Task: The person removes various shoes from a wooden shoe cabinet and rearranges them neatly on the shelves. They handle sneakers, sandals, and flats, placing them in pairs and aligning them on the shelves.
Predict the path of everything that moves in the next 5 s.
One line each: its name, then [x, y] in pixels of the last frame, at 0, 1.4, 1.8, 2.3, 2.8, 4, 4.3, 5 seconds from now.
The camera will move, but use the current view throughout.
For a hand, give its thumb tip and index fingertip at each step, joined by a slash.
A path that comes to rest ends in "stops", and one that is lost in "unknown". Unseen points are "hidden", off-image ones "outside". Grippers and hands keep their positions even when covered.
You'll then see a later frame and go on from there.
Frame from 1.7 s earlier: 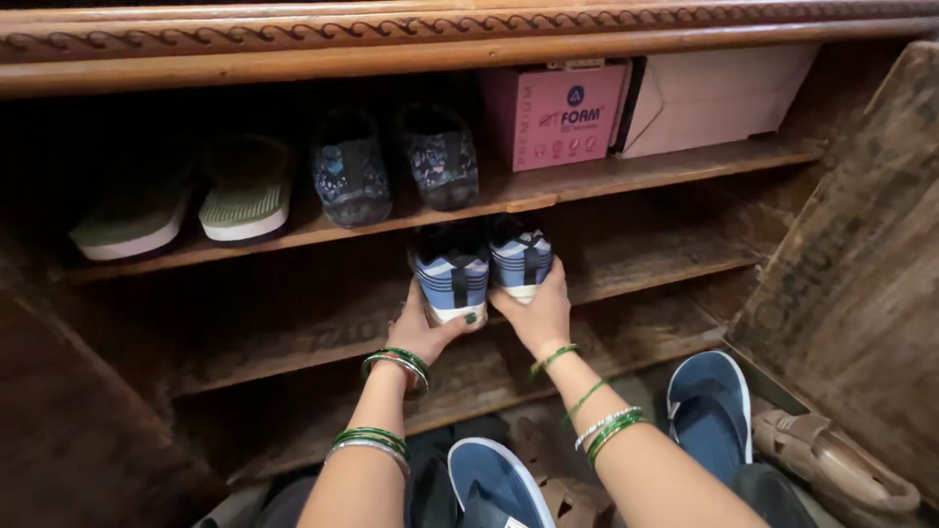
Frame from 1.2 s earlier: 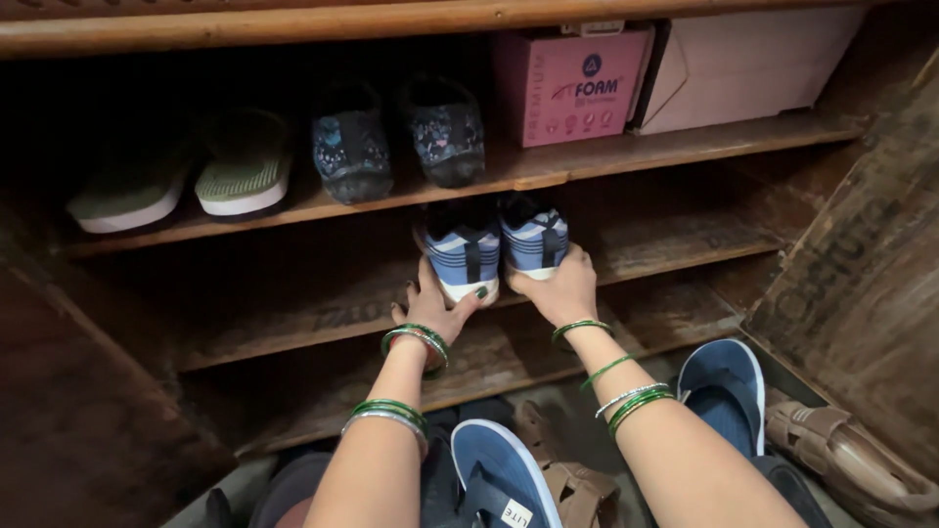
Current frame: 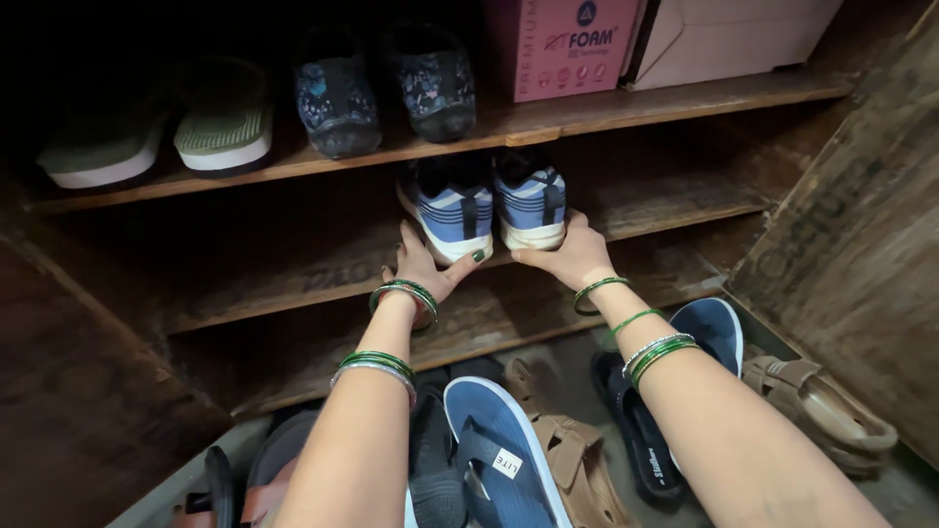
black flip-flop: [431, 452] [416, 469] [414, 475] [415, 490] [320, 507] [151, 264] [166, 266] [174, 273]
blue flip-flop with white sole: [503, 462] outside [507, 526] outside [454, 457] stops
left hand: [479, 262]/[401, 218] [423, 467]/[399, 461] [408, 467]/[392, 459] [400, 454]/[389, 447] [334, 435]/[322, 431] [201, 309]/[176, 274] [198, 316]/[175, 277] [184, 328]/[151, 293]
right hand: [516, 257]/[564, 215] [487, 492]/[513, 416] [495, 489]/[524, 416] [485, 499]/[518, 432] outside/[409, 446] [192, 285]/[231, 256] [190, 296]/[211, 264] [194, 309]/[220, 265]

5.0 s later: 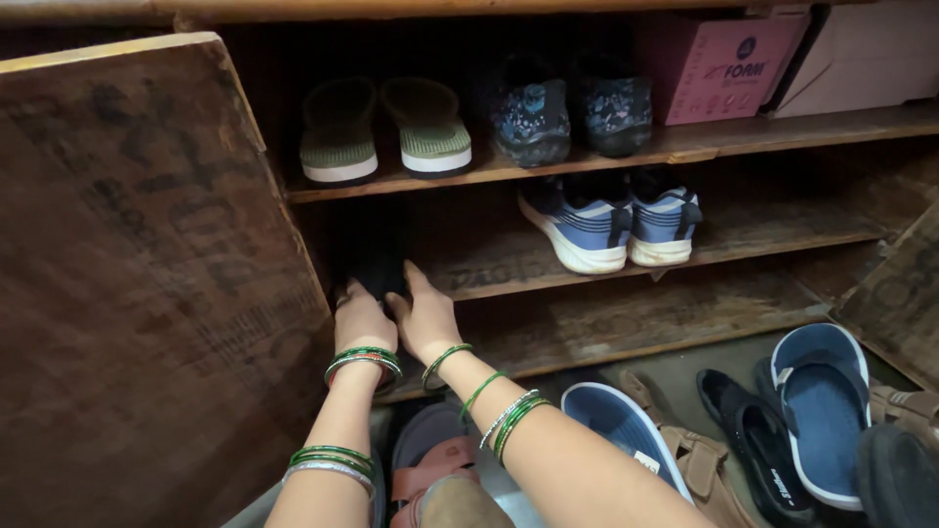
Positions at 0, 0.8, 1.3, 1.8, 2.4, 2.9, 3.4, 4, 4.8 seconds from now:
black flip-flop: [613, 385] [613, 385] [613, 385] [649, 452] [651, 458] [606, 450] [587, 431] [585, 408] [547, 333]
blue flip-flop with white sole: [631, 447] [631, 447] [780, 527] [834, 494] [814, 475] [742, 507] [611, 487] stops
left hand: [379, 312]/[350, 281] [493, 380]/[461, 336] [593, 446]/[586, 446] [616, 449]/[603, 464] [605, 450]/[595, 453] [552, 417]/[536, 412] [535, 401]/[519, 398] [524, 374]/[508, 387] [531, 364]/[499, 318]
right hand: [392, 296]/[408, 260] [597, 381]/[599, 351] [662, 493]/[649, 405] [744, 453]/[717, 393] [737, 457]/[712, 397] [656, 487]/[651, 410] [614, 444]/[606, 379] [609, 513]/[588, 366] [555, 423]/[559, 316]

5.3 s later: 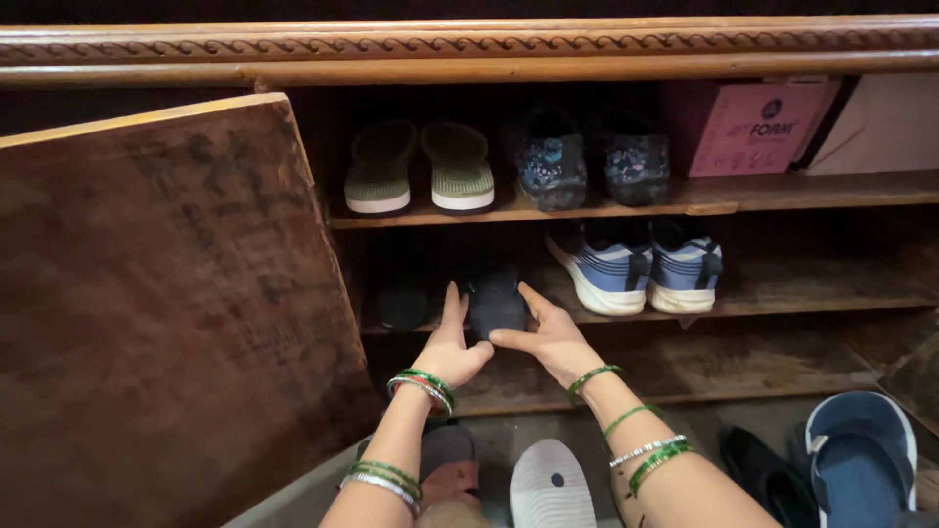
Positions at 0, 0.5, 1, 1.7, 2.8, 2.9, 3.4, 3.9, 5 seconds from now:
black flip-flop: [496, 301] [485, 292] stops
left hand: [491, 344]/[449, 279] [481, 334]/[454, 297] [479, 331]/[455, 303] [472, 327]/[453, 310] [474, 320]/[457, 307] [474, 322]/[458, 307] [469, 322]/[451, 297] [472, 321]/[442, 301] [463, 344]/[439, 305]
right hand: [498, 338]/[516, 287] [490, 327]/[513, 291] [490, 334]/[513, 287] [482, 327]/[510, 283] [488, 327]/[509, 284] [485, 327]/[507, 283] [482, 327]/[505, 283] [482, 327]/[505, 283] [503, 360]/[516, 306]

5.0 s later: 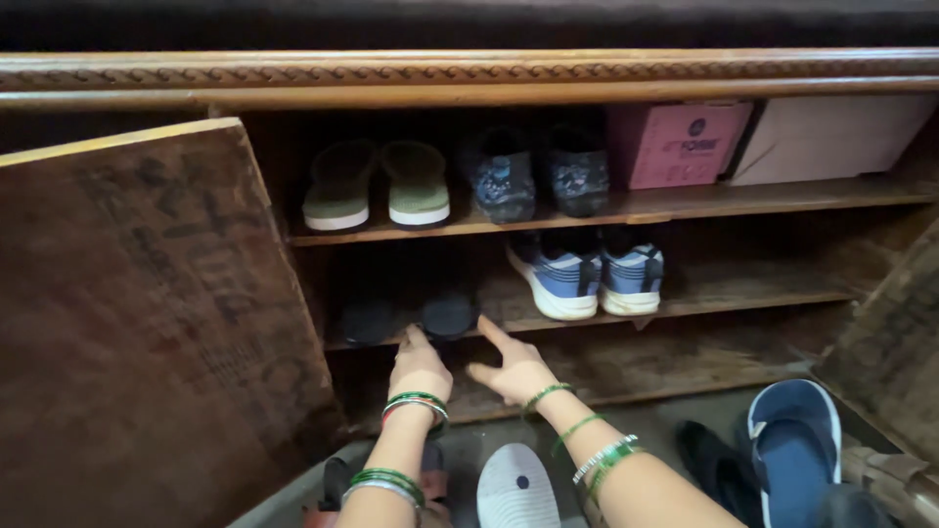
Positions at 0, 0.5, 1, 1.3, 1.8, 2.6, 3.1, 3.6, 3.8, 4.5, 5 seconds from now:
blue sneaker with white sole: [559, 277] [559, 277] [559, 277] [559, 277] [569, 272] [523, 282] stops
blue sneaker with white sole: [631, 276] [631, 276] [631, 276] [631, 276] [634, 274] [593, 278] stops
left hand: [433, 360]/[409, 323] [561, 314]/[525, 264] [480, 320]/[470, 297] [493, 321]/[465, 286] [613, 295]/[591, 248] [558, 303]/[544, 263] [569, 304]/[555, 262] [588, 337]/[555, 264] [611, 366]/[570, 284] outside/[643, 469] outside/[633, 522]
right hand: [471, 373]/[483, 320] [621, 306]/[630, 300] [580, 313]/[617, 254] [585, 310]/[621, 260] [635, 293]/[661, 245] [599, 287]/[622, 255] [602, 295]/[624, 261] [632, 331]/[671, 260] [663, 365]/[708, 288] outside/[765, 480] outside

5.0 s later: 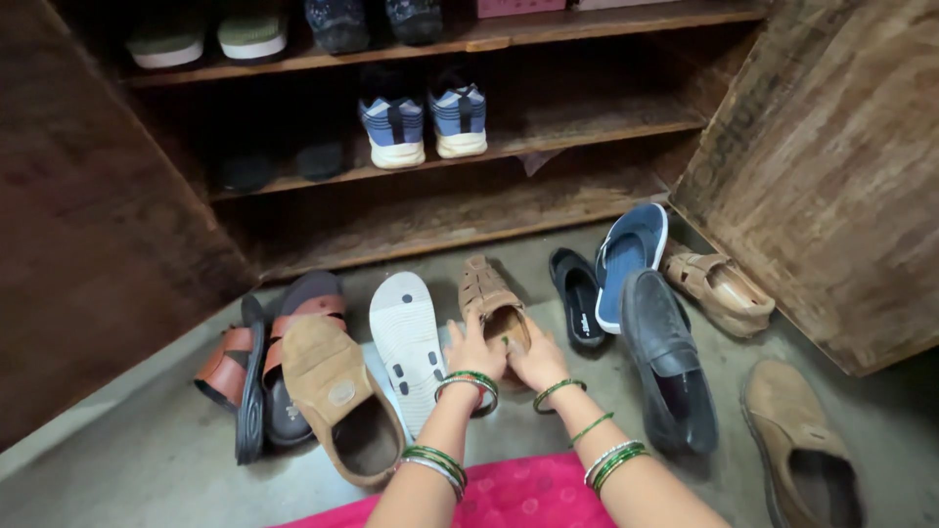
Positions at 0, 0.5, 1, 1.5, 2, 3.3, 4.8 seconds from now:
tan leather sandal: [494, 315] [492, 317] [493, 317] [492, 316] [493, 315] [495, 312] [524, 88]
left hand: [504, 341]/[469, 306] [511, 353]/[491, 366] [505, 379]/[497, 370] [503, 381]/[492, 368] [508, 382]/[494, 369] [508, 354]/[508, 335] [524, 120]/[519, 105]
right hand: [509, 343]/[523, 311] [514, 360]/[516, 357] [500, 361]/[521, 357] [500, 360]/[519, 353] [500, 359]/[521, 353] [517, 361]/[509, 344] [537, 123]/[543, 94]

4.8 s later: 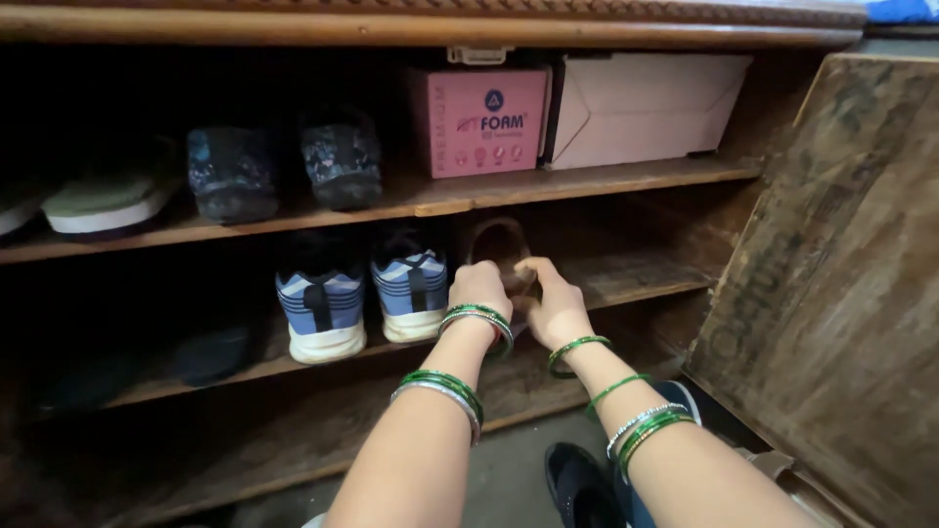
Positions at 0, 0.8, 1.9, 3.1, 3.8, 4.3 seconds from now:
tan leather sandal: [792, 477] [792, 477] [792, 477] [772, 487] [809, 518] outside
left hand: [502, 299]/[495, 280] [494, 287]/[487, 271] outside/[736, 476] [819, 524]/outside outside outside
right hand: [519, 301]/[523, 266] [514, 298]/[522, 255] outside outside outside outside

